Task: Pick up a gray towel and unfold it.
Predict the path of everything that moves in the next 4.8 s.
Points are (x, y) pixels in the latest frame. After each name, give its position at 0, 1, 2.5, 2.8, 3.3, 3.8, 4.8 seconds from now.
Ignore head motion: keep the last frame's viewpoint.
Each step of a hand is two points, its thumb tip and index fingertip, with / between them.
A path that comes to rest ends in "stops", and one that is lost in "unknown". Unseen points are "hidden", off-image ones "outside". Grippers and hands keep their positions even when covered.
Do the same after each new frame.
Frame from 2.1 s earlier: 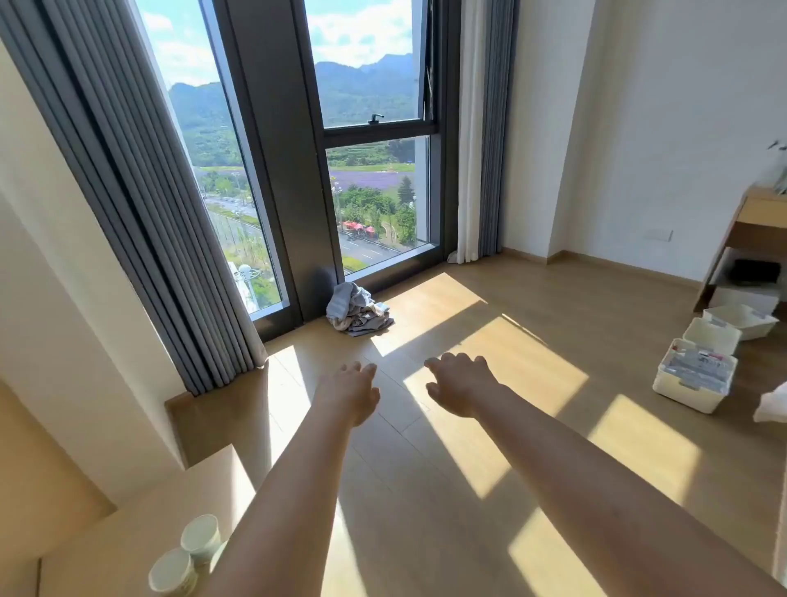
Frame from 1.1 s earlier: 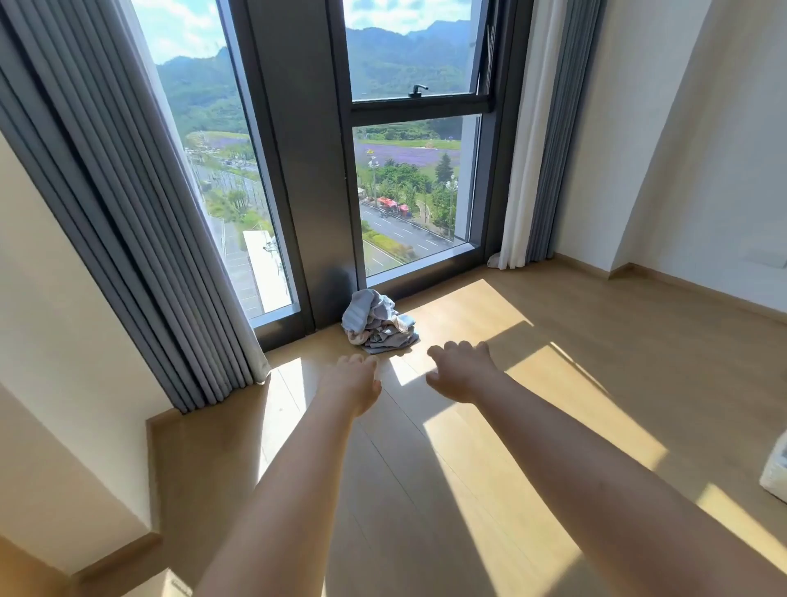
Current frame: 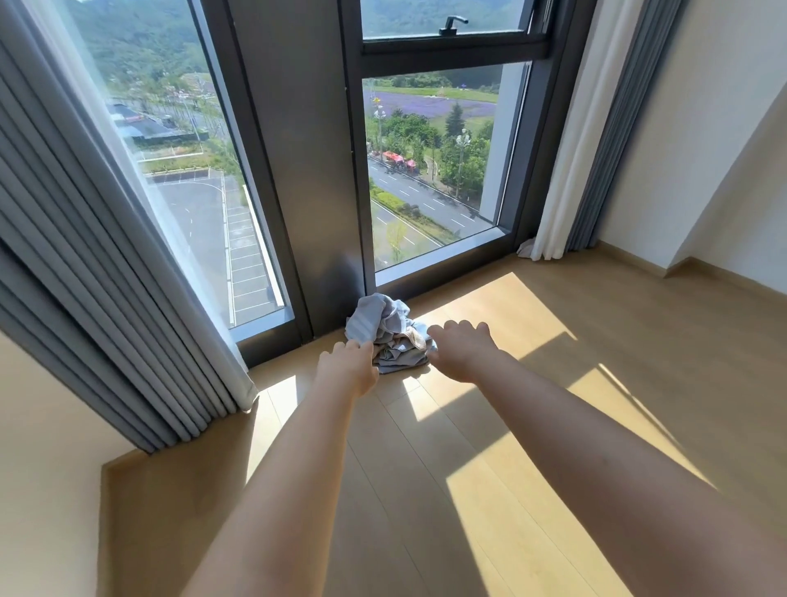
gray towel: (370, 316) (370, 316) (370, 316) (370, 316) (370, 316) (364, 322) (351, 327)
left hand: (374, 362)/(365, 346) (332, 278)/(327, 278) (347, 341)/(341, 334) (342, 335)/(335, 329) (343, 316)/(339, 312) (344, 314)/(342, 313) (330, 322)/(334, 321)
right hand: (432, 343)/(435, 333) (384, 257)/(382, 259) (372, 314)/(366, 306) (373, 324)/(369, 316) (368, 300)/(365, 296) (362, 303)/(353, 299) (372, 313)/(375, 316)

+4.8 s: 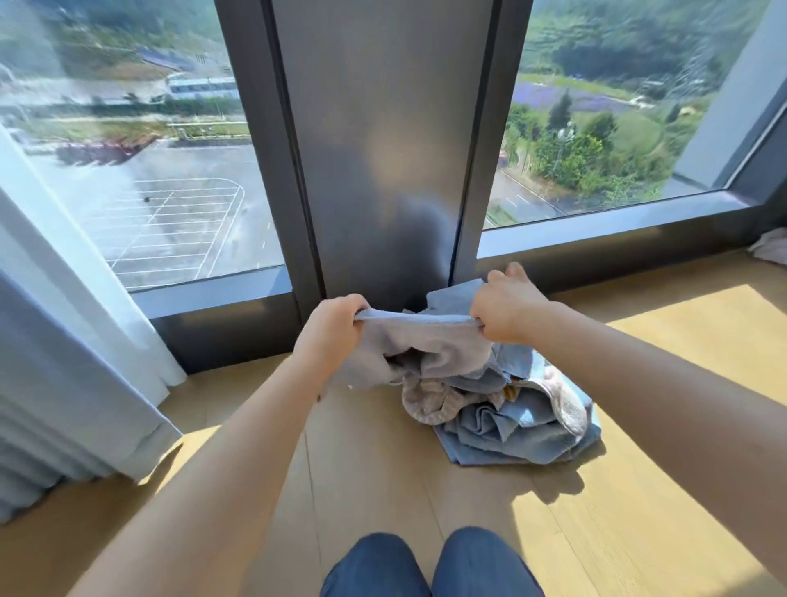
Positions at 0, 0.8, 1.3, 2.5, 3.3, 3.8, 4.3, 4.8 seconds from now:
gray towel: (412, 345) (445, 392) (471, 401) (436, 418) (428, 383) (424, 376) (394, 385) (382, 394)
left hand: (351, 317)/(365, 315) (371, 379)/(371, 383) (436, 387)/(424, 384) (428, 360)/(430, 363) (374, 355)/(362, 361) (336, 353)/(327, 365) (293, 341)/(287, 343) (248, 346)/(254, 351)
right hand: (485, 314)/(493, 328) (499, 269)/(484, 280) (511, 273)/(503, 274) (474, 347)/(473, 332) (424, 276)/(421, 278) (520, 269)/(528, 272) (511, 297)/(524, 312) (474, 312)/(483, 308)

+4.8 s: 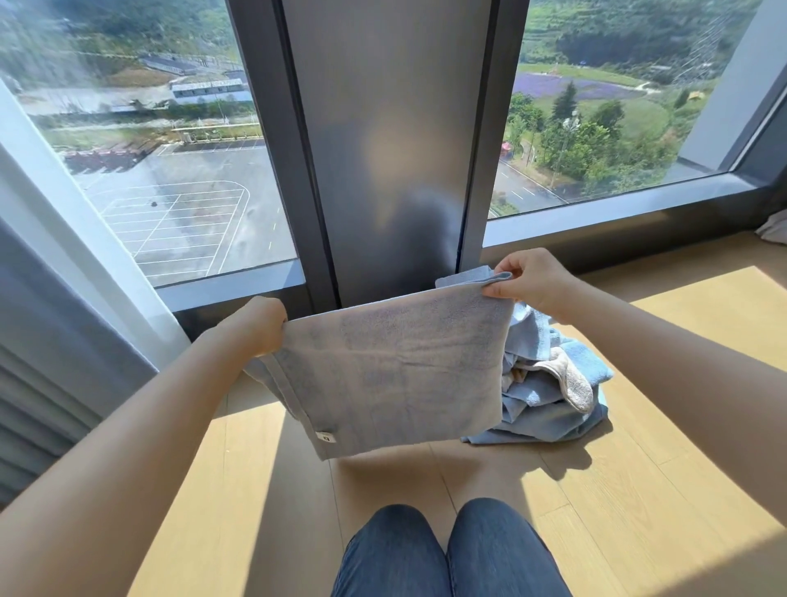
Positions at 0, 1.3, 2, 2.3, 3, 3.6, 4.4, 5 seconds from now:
gray towel: (396, 372) (407, 376) (401, 360) (410, 369) (409, 355) (404, 363) (341, 339) (326, 315)
left hand: (271, 330)/(276, 335) (292, 336)/(284, 336) (286, 322)/(276, 320) (283, 307)/(284, 306) (291, 297)/(283, 298) (288, 299)/(283, 281) (206, 304)/(210, 312) (192, 294)/(196, 286)
right hand: (480, 291)/(489, 286) (498, 294)/(511, 290) (510, 294)/(529, 288) (513, 309)/(516, 298) (515, 297)/(515, 290) (524, 299)/(522, 301) (440, 257)/(425, 260) (432, 245)/(417, 238)

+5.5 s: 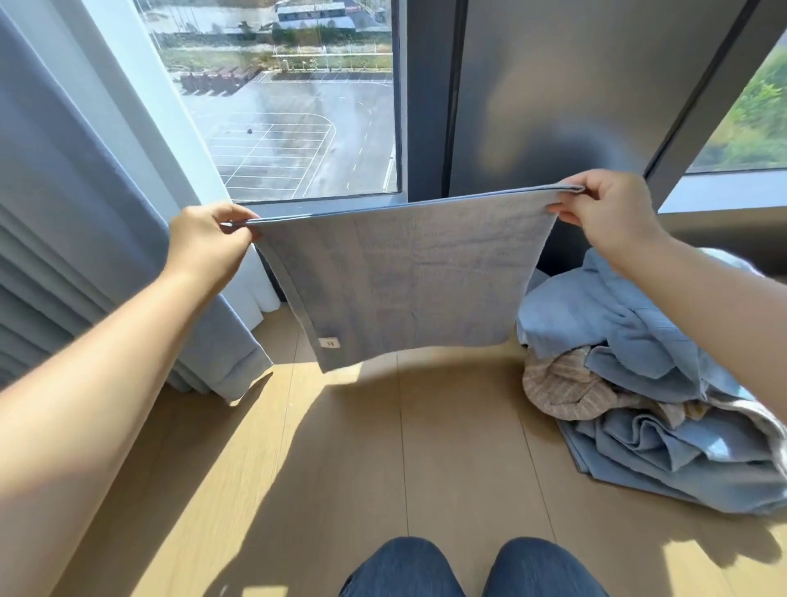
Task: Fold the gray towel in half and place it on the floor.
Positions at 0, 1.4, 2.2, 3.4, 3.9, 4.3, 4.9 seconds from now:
gray towel: (403, 278) (408, 386) (405, 390) (417, 392) (443, 383) (429, 405) (427, 402)
left hand: (246, 227)/(261, 215) (309, 346)/(315, 342) (353, 384)/(334, 360) (495, 429)/(499, 435) (464, 423)/(474, 419) (398, 476)/(406, 429) (414, 397)/(404, 380)
right hand: (564, 199)/(546, 190) (492, 330)/(492, 333) (450, 376)/(462, 351) (493, 355)/(497, 355) (465, 321)/(464, 317) (404, 383)/(404, 360) (439, 387)/(440, 358)

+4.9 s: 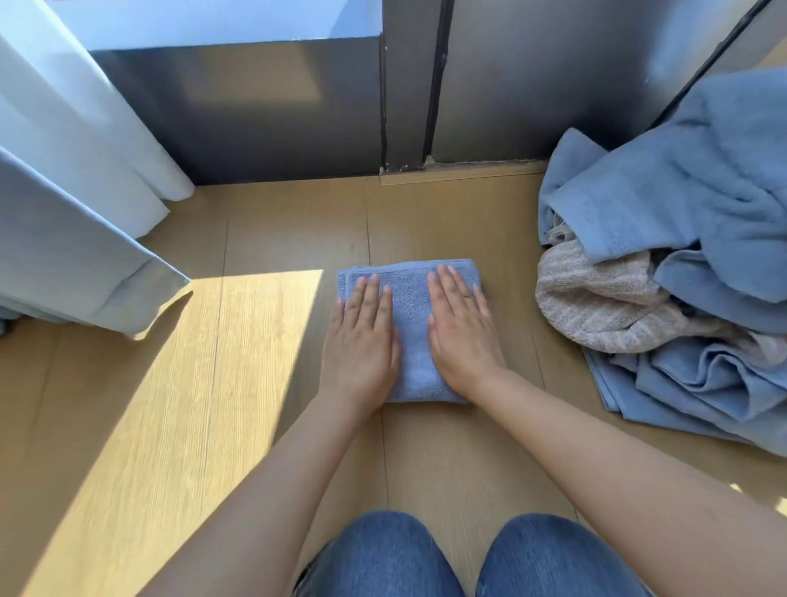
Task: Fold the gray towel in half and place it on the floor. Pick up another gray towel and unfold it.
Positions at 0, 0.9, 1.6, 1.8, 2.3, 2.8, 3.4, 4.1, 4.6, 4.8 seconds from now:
gray towel: (412, 330) (412, 333) (393, 260) (395, 260) (388, 261) stops
gray towel: (695, 179) (695, 179) (695, 179) (695, 179) (695, 179) (753, 167) (733, 189) (702, 191) (687, 59) (648, 2)
left hand: (395, 327)/(380, 299) (388, 412)/(393, 374) (360, 316)/(369, 277) (366, 310)/(363, 261) (696, 129)/(717, 36) outside (661, 167)/(650, 168) (595, 169)/(601, 163) unknown
right hand: (431, 311)/(431, 267) (453, 392)/(442, 369) (448, 312)/(419, 274) (444, 303)/(428, 254) outside outside outside outside unknown

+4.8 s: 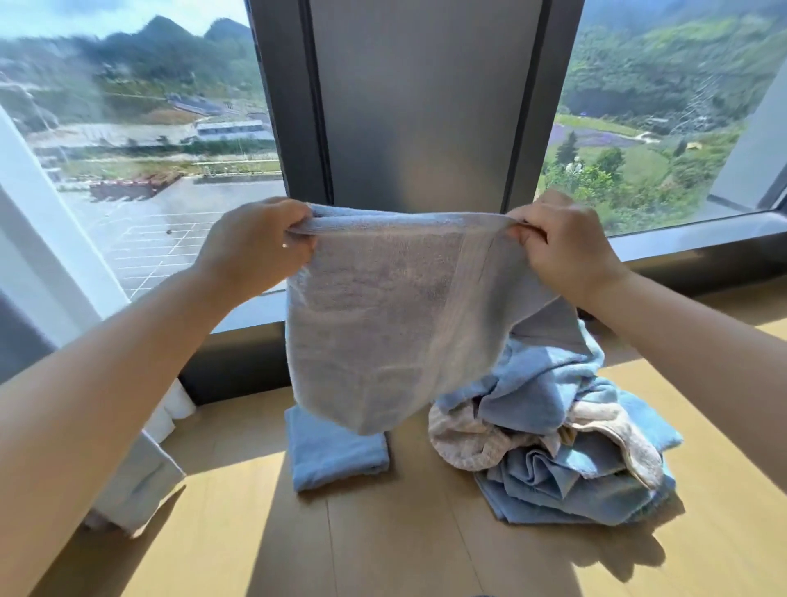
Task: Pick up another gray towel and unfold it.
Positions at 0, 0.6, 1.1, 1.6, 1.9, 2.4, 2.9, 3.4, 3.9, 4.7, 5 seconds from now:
gray towel: (400, 314) (375, 429) (392, 411) (403, 428) (430, 446) (419, 446) (376, 472) (374, 467) (376, 469) stops
left hand: (307, 231)/(309, 220) (295, 318)/(290, 327) (295, 358)/(286, 364) (285, 411)/(277, 418) (405, 392)/(398, 356) (386, 362)/(396, 369) (377, 397)/(387, 385) (379, 391)/(377, 403) (385, 394)/(377, 409) (377, 406)/(381, 414) (377, 398)/(373, 412)
right hand: (516, 223)/(500, 218) (476, 360)/(482, 371) (469, 340)/(449, 330) (455, 342)/(438, 342) (436, 354)/(418, 353) (431, 375)/(422, 380) (435, 408)/(444, 426) (444, 396)/(448, 392) (416, 415)/(413, 403) (428, 394)/(418, 375) (428, 406)/(427, 415)

